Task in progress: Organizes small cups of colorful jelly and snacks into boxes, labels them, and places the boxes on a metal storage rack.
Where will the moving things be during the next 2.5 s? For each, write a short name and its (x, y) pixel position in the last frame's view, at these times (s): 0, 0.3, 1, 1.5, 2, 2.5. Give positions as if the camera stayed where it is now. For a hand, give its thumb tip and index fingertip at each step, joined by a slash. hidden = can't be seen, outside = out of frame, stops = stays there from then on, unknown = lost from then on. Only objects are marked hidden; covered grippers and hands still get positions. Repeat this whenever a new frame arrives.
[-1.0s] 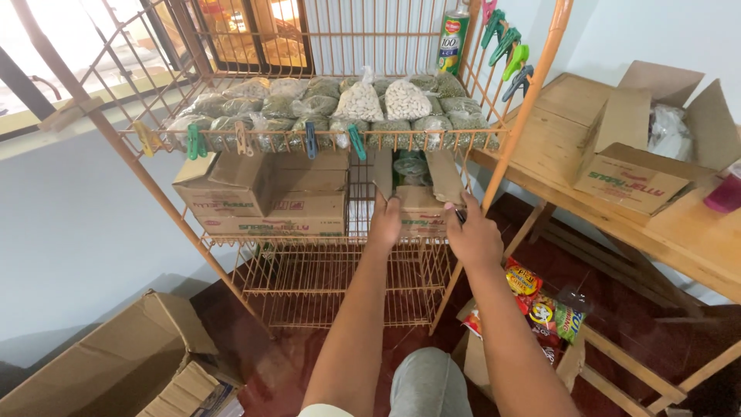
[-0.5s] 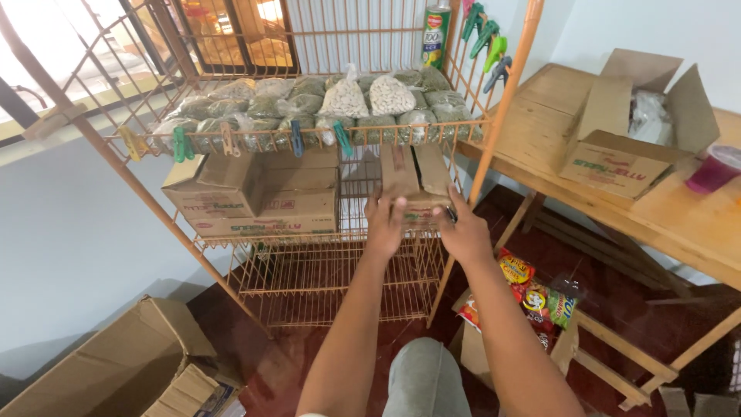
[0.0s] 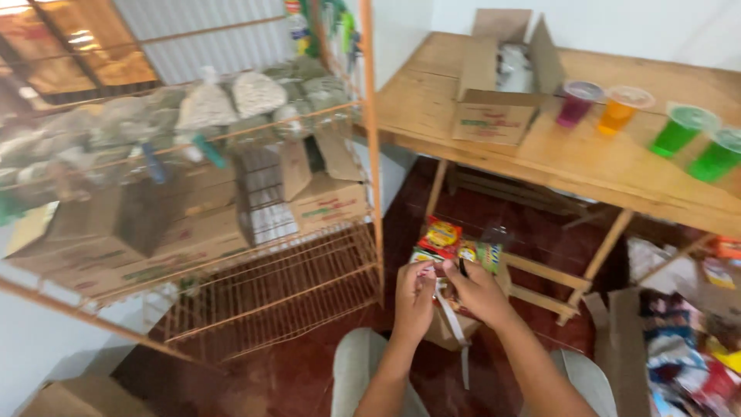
black marker pen: (463, 269) (529, 324) (611, 381) (622, 399) (587, 372) (552, 305)
left hand: (431, 274)/(430, 263) (476, 323)/(476, 314) (577, 393)/(562, 401) outside (567, 392)/(560, 391) (537, 332)/(527, 332)
right hand: (447, 264)/(440, 275) (532, 305)/(523, 327) (649, 355)/(624, 370) (654, 378)/(628, 389) (622, 348)/(586, 367) (574, 284)/(554, 310)

